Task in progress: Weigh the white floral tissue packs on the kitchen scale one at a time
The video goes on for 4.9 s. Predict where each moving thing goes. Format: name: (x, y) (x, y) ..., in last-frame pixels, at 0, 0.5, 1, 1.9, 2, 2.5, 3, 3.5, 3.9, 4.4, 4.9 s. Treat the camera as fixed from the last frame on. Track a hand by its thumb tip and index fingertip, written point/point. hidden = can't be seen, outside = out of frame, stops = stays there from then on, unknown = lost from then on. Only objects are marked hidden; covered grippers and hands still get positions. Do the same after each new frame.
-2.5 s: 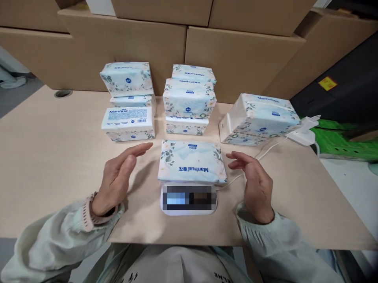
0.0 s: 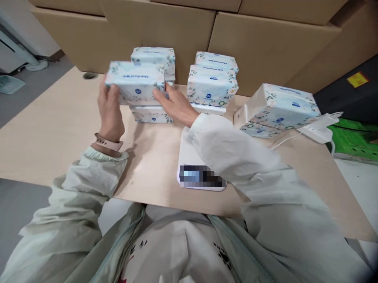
white floral tissue pack: (282, 107) (282, 107) (288, 103) (210, 138) stops
left hand: (116, 82)/(122, 80) (211, 91)/(229, 92) (242, 118)/(251, 107) (156, 129)/(165, 129) (156, 128)/(166, 129) (157, 128)/(167, 132) (159, 128)/(169, 133) (161, 129)/(169, 134) (161, 133)/(171, 136) (165, 135)/(172, 136) (167, 134)/(171, 135)

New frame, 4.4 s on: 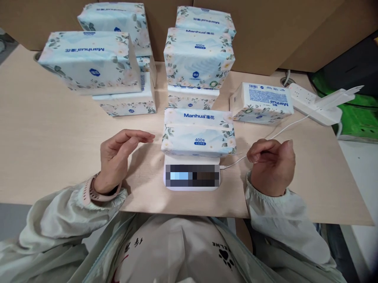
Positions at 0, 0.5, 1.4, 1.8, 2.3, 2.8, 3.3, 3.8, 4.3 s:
white floral tissue pack: (198, 132) (198, 132) (198, 132) (198, 135) (97, 142) (92, 149) stops
white floral tissue pack: (262, 104) (262, 104) (262, 104) (262, 104) (262, 104) (262, 104) (265, 101) (44, 120) (44, 120)
white floral tissue pack: (198, 58) (198, 58) (198, 58) (198, 58) (198, 58) (198, 58) (186, 60) (172, 63) (172, 63)
left hand: (139, 135)/(149, 135) (141, 133)/(148, 134) (147, 135)/(154, 129) (152, 137)/(170, 124) (75, 146)/(82, 135) (229, 83)/(241, 99) unknown
right hand: (296, 136)/(251, 154) (311, 139)/(251, 156) (271, 133)/(240, 146) (242, 142)/(219, 136) (112, 142)/(127, 151) (320, 99)/(301, 101) (319, 119)/(291, 100) (261, 144)/(246, 128) (265, 140)/(246, 129)

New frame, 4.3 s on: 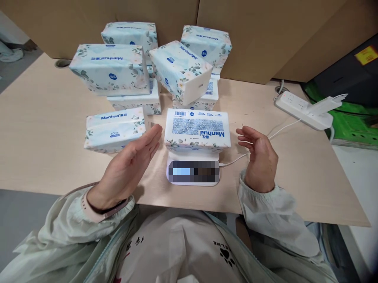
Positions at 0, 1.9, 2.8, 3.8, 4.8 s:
white floral tissue pack: (181, 72) (181, 72) (195, 70) (198, 126) (198, 126)
left hand: (149, 135)/(168, 123) (61, 119)/(32, 68) (154, 91)/(173, 68) (134, 137)/(159, 121) (135, 137)/(160, 119)
right hand: (258, 137)/(242, 129) (139, 107)/(144, 87) (234, 106)/(219, 82) (286, 143)/(245, 140) (279, 142)/(241, 139)

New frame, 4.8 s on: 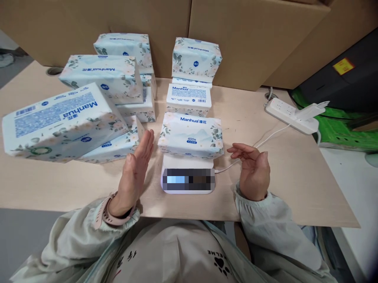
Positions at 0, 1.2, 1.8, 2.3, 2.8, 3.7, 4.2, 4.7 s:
white floral tissue pack: (191, 135) (260, 110) (251, 111) stops
white floral tissue pack: (189, 100) (189, 100) (190, 101) (195, 133) (187, 136) stops
left hand: (127, 149)/(153, 128) (249, 101)/(251, 95) (161, 77)/(173, 89) (155, 131)/(183, 129) (143, 135)/(158, 122) (135, 138)/(152, 127) (139, 138)/(155, 125) (139, 137)/(152, 127)
right hand: (269, 149)/(234, 146) (262, 117)/(276, 101) (214, 91)/(206, 99) (230, 149)/(213, 132) (243, 148)/(225, 139) (249, 148)/(227, 141) stops

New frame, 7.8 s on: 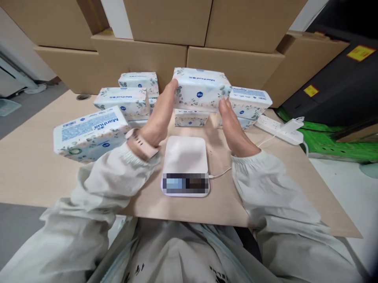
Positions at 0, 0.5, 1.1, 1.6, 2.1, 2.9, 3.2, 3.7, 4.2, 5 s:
white floral tissue pack: (201, 89) (189, 146) (189, 144) (189, 144) (189, 144) (189, 144) (189, 144) (189, 144) (189, 144) (211, 134)
left hand: (175, 83)/(190, 85) (160, 154)/(166, 136) (140, 152)/(161, 136) (142, 152)/(162, 137) (142, 152)/(163, 138) (142, 151)/(163, 138) (143, 151)/(162, 139) (141, 151)/(162, 138) (137, 151)/(159, 139) (196, 124)/(205, 124)
right hand: (223, 104)/(216, 89) (212, 170)/(213, 146) (248, 160)/(232, 148) (249, 159)/(230, 148) (249, 160)/(229, 149) (247, 161)/(224, 153) (246, 161)/(220, 155) (244, 162)/(219, 155) (241, 161)/(222, 152) (231, 149)/(230, 130)

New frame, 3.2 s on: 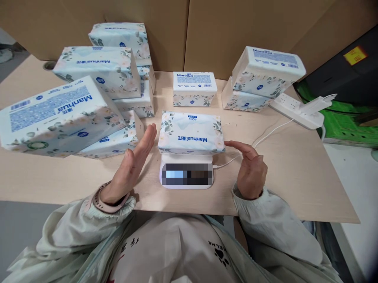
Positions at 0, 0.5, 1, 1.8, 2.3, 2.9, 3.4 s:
white floral tissue pack: (191, 134) (191, 134) (191, 134) (222, 120) (265, 127) stops
white floral tissue pack: (194, 89) (194, 89) (194, 89) (194, 89) (194, 89) (204, 91) (186, 137)
left hand: (131, 145)/(157, 126) (129, 145)/(156, 125) (123, 144)/(153, 125) (203, 106)/(213, 105) unknown
right hand: (262, 154)/(228, 145) (259, 154)/(227, 144) (256, 153)/(231, 141) (247, 140)/(245, 113) (269, 113)/(269, 100) (229, 115)/(224, 93) (249, 161)/(241, 143)

